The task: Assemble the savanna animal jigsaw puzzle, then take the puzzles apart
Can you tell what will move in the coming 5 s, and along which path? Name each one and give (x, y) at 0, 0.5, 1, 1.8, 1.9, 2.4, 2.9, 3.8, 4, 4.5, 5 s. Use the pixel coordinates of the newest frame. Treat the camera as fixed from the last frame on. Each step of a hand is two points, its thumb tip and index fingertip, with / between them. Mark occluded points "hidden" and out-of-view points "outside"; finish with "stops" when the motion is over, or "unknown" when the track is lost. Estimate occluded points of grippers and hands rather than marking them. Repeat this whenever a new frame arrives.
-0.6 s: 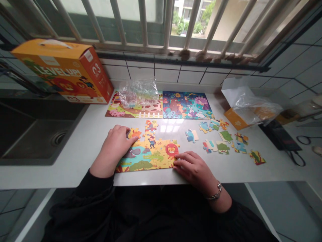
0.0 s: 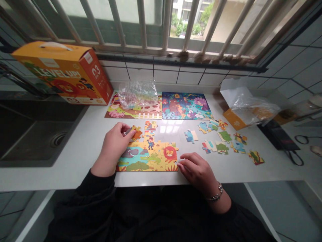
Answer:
orange lion-body puzzle piece: (135, 133) (171, 151) (182, 159) (183, 162) stops
lion cub face puzzle piece: (151, 126) (151, 126) (151, 126) (151, 126) (151, 126) (151, 126) (153, 125) (141, 124) (139, 124) stops
left hand: (134, 132)/(128, 131) (170, 152)/(163, 148) (181, 162)/(176, 159) (173, 171)/(178, 165) (173, 171)/(178, 165) (173, 171)/(177, 165) (153, 129)/(147, 126) (145, 125)/(136, 124) (144, 125)/(136, 123) (142, 130)/(138, 126) (141, 128)/(136, 121)
right hand: (180, 164)/(179, 166) (179, 166)/(180, 152) (180, 168)/(182, 155) (185, 171)/(181, 163) stops

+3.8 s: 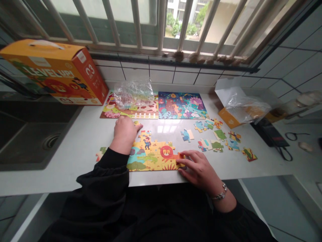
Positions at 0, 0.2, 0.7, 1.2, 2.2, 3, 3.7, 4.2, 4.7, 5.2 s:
lion cub face puzzle piece: (137, 124) (136, 125) (135, 126) (133, 125) (179, 150) (176, 148) stops
cream, green and blue puzzle piece: (102, 153) (102, 153) (102, 153) (102, 153) (102, 153) (102, 153) (102, 153) (102, 153) (109, 153) (98, 158)
left hand: (141, 125)/(133, 124) (140, 125)/(132, 124) (138, 130)/(134, 126) (137, 128)/(132, 121) (175, 152)/(179, 146) (175, 162)/(177, 154) (174, 162)/(177, 153) (175, 163)/(177, 154) (115, 157)/(117, 146) (107, 156)/(101, 153)
right hand: (181, 169)/(177, 162) (181, 169)/(177, 162) (181, 168)/(177, 162) (182, 168)/(177, 162) (183, 158)/(180, 151) (180, 154)/(178, 151) (181, 154)/(177, 150) (181, 155)/(175, 151) (181, 154)/(178, 148) (182, 153)/(178, 148)

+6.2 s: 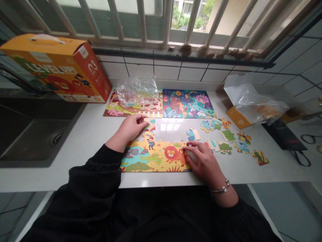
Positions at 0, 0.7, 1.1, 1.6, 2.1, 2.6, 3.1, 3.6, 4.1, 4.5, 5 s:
left hand: (149, 123)/(148, 120) (148, 123)/(147, 118) (151, 127)/(152, 126) (156, 149)/(155, 135) (166, 166)/(167, 146) (162, 166)/(163, 147) (154, 142)/(153, 130) (152, 142)/(149, 130) (137, 135)/(133, 125) (145, 141)/(148, 131) (146, 141)/(147, 131)
right hand: (187, 154)/(184, 149) (187, 154)/(183, 149) (187, 154)/(183, 149) (187, 154)/(183, 149) (206, 150)/(204, 143) (222, 150)/(224, 144) (221, 153)/(227, 145) (252, 154)/(259, 150) (250, 151)/(257, 149) (250, 150)/(256, 148) (231, 136)/(230, 130)

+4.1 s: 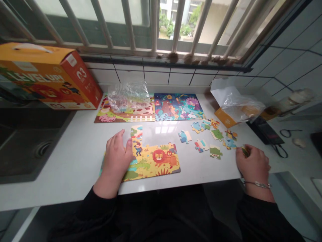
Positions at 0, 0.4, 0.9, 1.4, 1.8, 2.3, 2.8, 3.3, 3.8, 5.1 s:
yellow, grey and blue puzzle piece: (231, 135) (231, 135) (231, 135) (231, 135) (233, 135) (235, 134) (236, 135) (194, 139) (168, 135) (181, 129)
left hand: (131, 140)/(126, 130) (139, 146)/(141, 136) stops
right hand: (238, 149)/(244, 146) (238, 148)/(243, 146) (220, 136)/(219, 130) (203, 137)/(199, 128) (219, 133)/(219, 128) (233, 138)/(235, 130) (235, 137)/(235, 135) (191, 143)/(192, 138) (170, 134)/(169, 129) (184, 126)/(189, 129)

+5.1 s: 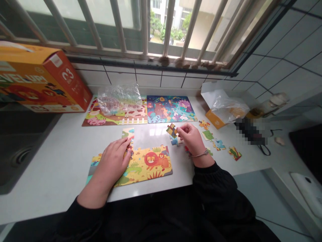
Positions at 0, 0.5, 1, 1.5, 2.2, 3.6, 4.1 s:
yellow, grey and blue puzzle piece: (173, 131) (180, 160) stops
right hand: (176, 128)/(181, 132) (184, 160)/(190, 168) (194, 156)/(198, 152) (210, 158)/(210, 152) (210, 139)/(213, 134) (207, 139)/(209, 142) (209, 138)/(209, 140)

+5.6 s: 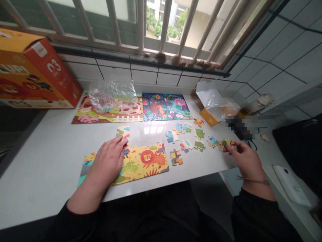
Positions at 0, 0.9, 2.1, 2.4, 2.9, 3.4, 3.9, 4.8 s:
green and orange puzzle piece: hidden (161, 133) (156, 136) stops

